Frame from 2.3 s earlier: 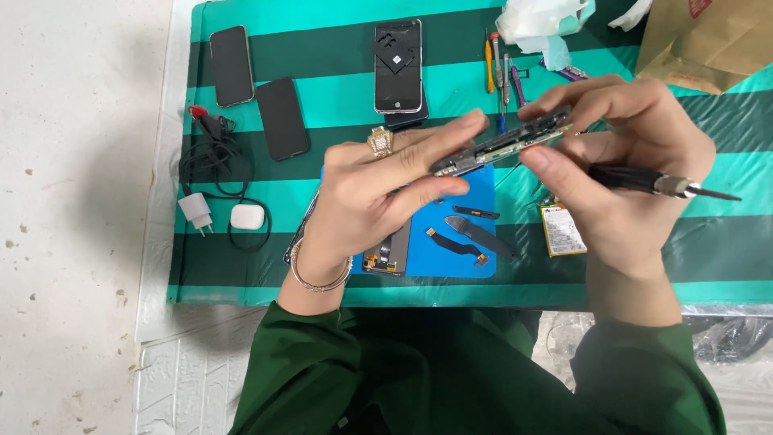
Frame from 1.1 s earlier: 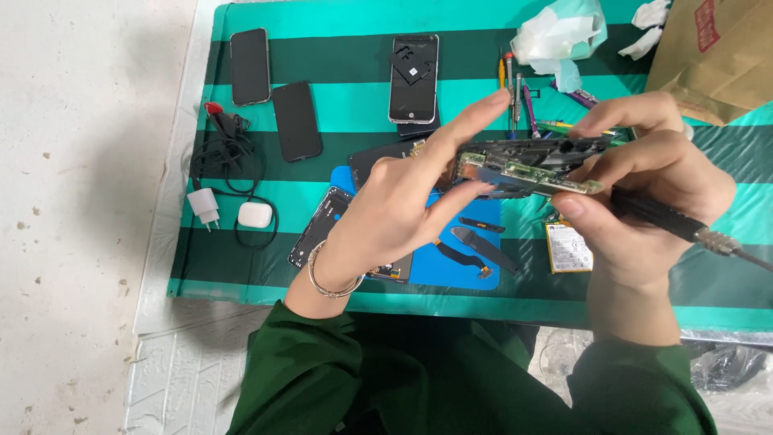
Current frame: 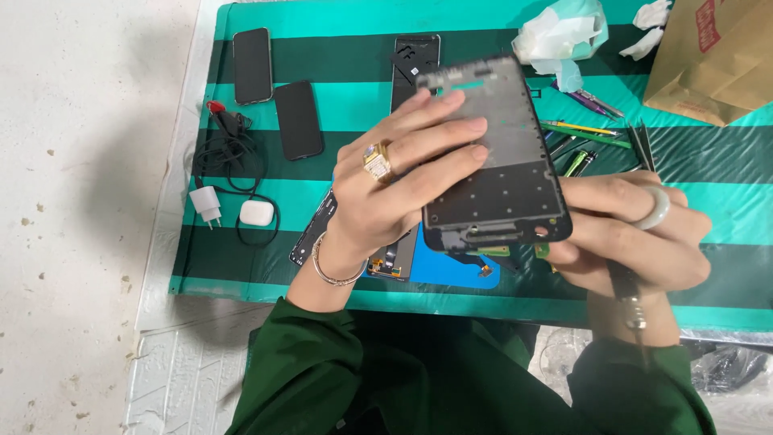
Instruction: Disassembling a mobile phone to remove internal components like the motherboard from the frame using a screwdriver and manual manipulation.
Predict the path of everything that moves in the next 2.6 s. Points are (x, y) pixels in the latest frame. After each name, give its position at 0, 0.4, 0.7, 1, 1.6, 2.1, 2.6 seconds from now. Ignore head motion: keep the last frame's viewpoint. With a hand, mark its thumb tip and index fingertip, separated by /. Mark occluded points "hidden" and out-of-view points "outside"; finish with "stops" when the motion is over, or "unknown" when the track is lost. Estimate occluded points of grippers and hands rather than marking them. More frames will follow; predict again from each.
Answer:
black and silver phone midframe: (493, 155) (495, 164) (501, 175) (494, 179) (487, 158) (433, 116) (373, 160)
green motherboard: (525, 251) (524, 261) (525, 249) (519, 242) (531, 208) (527, 136) (492, 203)
black-handled screwdriver: (629, 300) (617, 307) (627, 300) (626, 304) (658, 253) (663, 137) (622, 187)
left hand: (465, 165)/(482, 153) (481, 169)/(489, 163) (479, 180)/(483, 163) (454, 171)/(475, 163) (445, 187)/(443, 146) (411, 138)/(395, 71) (369, 149)/(373, 129)
right hand: (535, 240)/(540, 216) (575, 240)/(568, 226) (557, 209)/(558, 216) (535, 234)/(550, 221) (542, 212)/(555, 187) (554, 140)/(561, 131) (531, 188)/(518, 181)

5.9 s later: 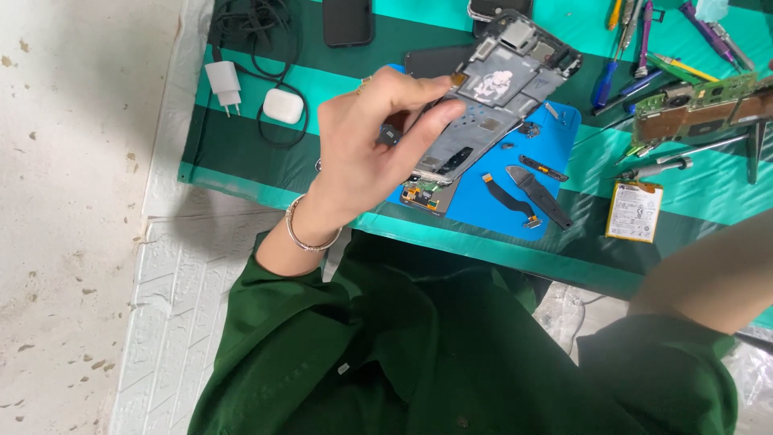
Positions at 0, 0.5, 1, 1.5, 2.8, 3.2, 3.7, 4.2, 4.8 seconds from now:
black and silver phone midframe: (489, 103) (482, 108) (478, 130) (436, 120) (486, 61) stops
green motherboard: hidden hidden (680, 105) (722, 81) (738, 204) (687, 213) (698, 186) (669, 189) (712, 119)
black-handled screwdriver: hidden hidden (765, 89) outside (706, 345) (678, 343) (682, 321) outside outside
small camera module: hidden hidden (652, 90) (686, 50) (614, 224) (594, 237) (627, 214) (634, 220) (633, 167)
left hand: (454, 113)/(441, 92) (445, 107)/(441, 55) (444, 125)/(444, 67) (434, 97)/(433, 33) (645, 217)/(667, 205) (606, 236)/(631, 196) (620, 241)/(631, 186) (615, 224)/(611, 193) (635, 119)/(650, 138)

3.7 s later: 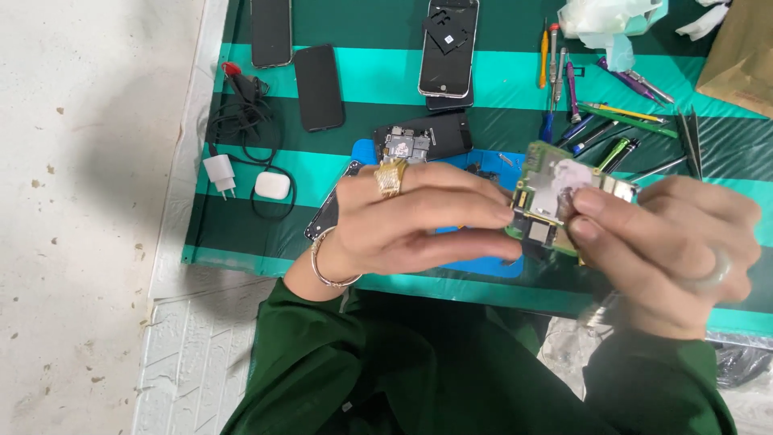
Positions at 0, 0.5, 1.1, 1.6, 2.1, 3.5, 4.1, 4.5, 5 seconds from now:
green motherboard: (568, 203) (549, 208) (572, 153) (578, 156) (568, 160) (552, 191) (581, 176) (558, 187) (554, 187)
black-handled screwdriver: (597, 314) (698, 257) (713, 155) (680, 251) (641, 254) (616, 295) (692, 262) (653, 227) (612, 239)
small camera module: (539, 232) (542, 236) (543, 194) hidden hidden hidden hidden hidden hidden
left hand: (518, 252)/(500, 210) (506, 240)/(501, 217) (501, 162)/(521, 173) (522, 163)/(513, 156) (515, 158)/(499, 146) (501, 178)/(500, 169) (512, 196)/(498, 171) (493, 195)/(496, 187) (504, 196)/(498, 187)
right hand: (576, 220)/(580, 219) (599, 226)/(570, 204) (624, 181)/(579, 92) (593, 180)/(598, 149) (574, 179)/(602, 151) (576, 235)/(588, 192) (603, 197)/(601, 167) (583, 184)/(595, 167) (542, 184)/(575, 172)

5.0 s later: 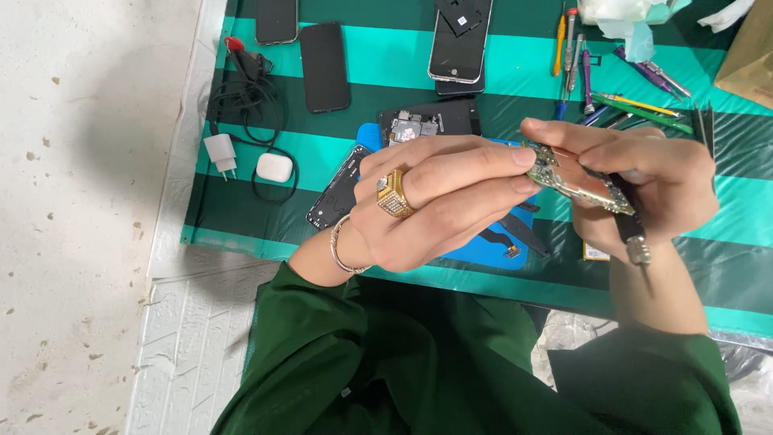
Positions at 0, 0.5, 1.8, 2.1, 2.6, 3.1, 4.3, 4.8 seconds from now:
green motherboard: (577, 179) (570, 180) (554, 199) (573, 189) (559, 159) (554, 184) (575, 184) (576, 203)
black-handled screwdriver: (633, 236) (615, 243) (612, 261) (627, 253) (619, 251) (599, 273) (610, 275) (606, 271)
small camera module: hidden hidden hidden hidden (522, 166) hidden (540, 181) (551, 215)
left hand: (525, 186)/(522, 176) (512, 178)/(519, 176) (489, 207)/(500, 197) (492, 164)/(535, 163) (490, 166)/(512, 148) (491, 162)/(504, 166) (513, 188)/(492, 167) (521, 188)/(513, 187)
right hand: (561, 175)/(598, 164) (568, 157)/(600, 171) (552, 194)/(584, 174) (557, 188)/(545, 159) (567, 177)/(608, 171) (550, 193)/(555, 170) (572, 191)/(590, 169) (564, 194)/(598, 178)

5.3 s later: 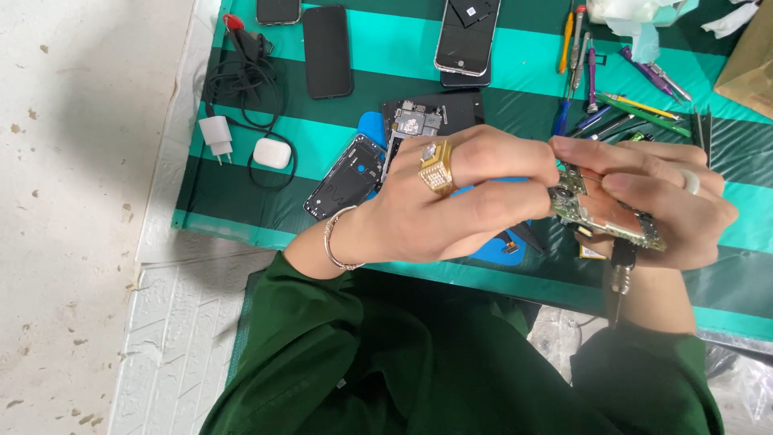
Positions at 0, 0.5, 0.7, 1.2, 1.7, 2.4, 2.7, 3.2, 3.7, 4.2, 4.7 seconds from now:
green motherboard: (604, 208) (607, 214) (600, 209) (591, 154) (615, 93) (631, 97) (658, 81) (650, 127) (650, 107) (648, 73) (613, 89)
black-handled screwdriver: (622, 271) (613, 276) (609, 273) (616, 242) (677, 170) (714, 175) (765, 156) (756, 150) (747, 144) (738, 138) (742, 155)
small camera module: (582, 231) (589, 230) (580, 219) (564, 166) (541, 86) (547, 79) (557, 85) (508, 161) (530, 163) stops
left hand: (537, 193)/(547, 198) (556, 219)/(549, 193) (546, 200)/(544, 179) (540, 152)/(530, 144) (525, 89)/(532, 75) (520, 97)/(526, 50) (521, 95)/(524, 75) (502, 160)/(486, 165) (507, 153)/(509, 143) (609, 75)/(607, 66) (576, 90)/(586, 82)
right hand: (569, 232)/(603, 187) (559, 229)/(583, 184) (578, 200)/(605, 178) (575, 169)/(619, 150) (597, 105)/(630, 103) (618, 111)/(651, 107) (657, 93)/(670, 89) (686, 102)/(684, 108) unknown

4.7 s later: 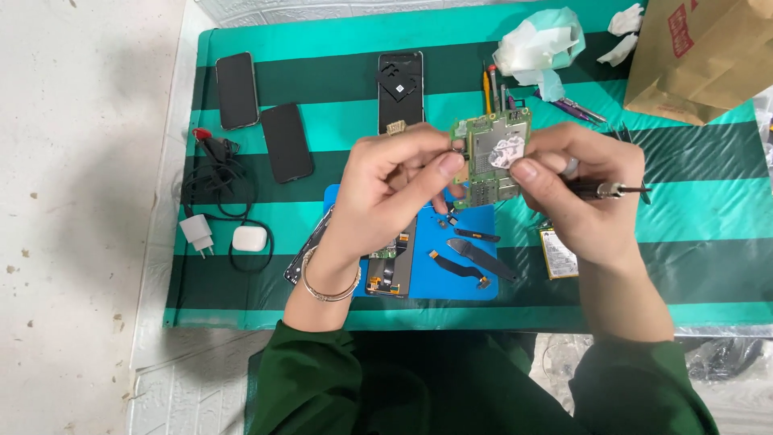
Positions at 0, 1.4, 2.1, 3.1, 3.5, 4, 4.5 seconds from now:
green motherboard: (490, 157) (529, 187) (500, 185) (491, 181) (484, 179) (481, 176) (479, 175)
black-handled screwdriver: (601, 190) (558, 288) (574, 286) (657, 260) (649, 262) (627, 258) (647, 246)
left hand: (457, 166)/(466, 156) (473, 183)/(480, 170) (502, 253)/(475, 155) (467, 250)/(448, 165) (458, 234)/(419, 147) (467, 244)/(433, 140) (464, 216)/(430, 132)
right hand: (518, 163)/(515, 162) (550, 199)/(552, 197) (537, 190)/(563, 185) (534, 207)/(569, 174) (526, 202)/(562, 179) (516, 204)/(554, 179) (529, 205)/(569, 153)

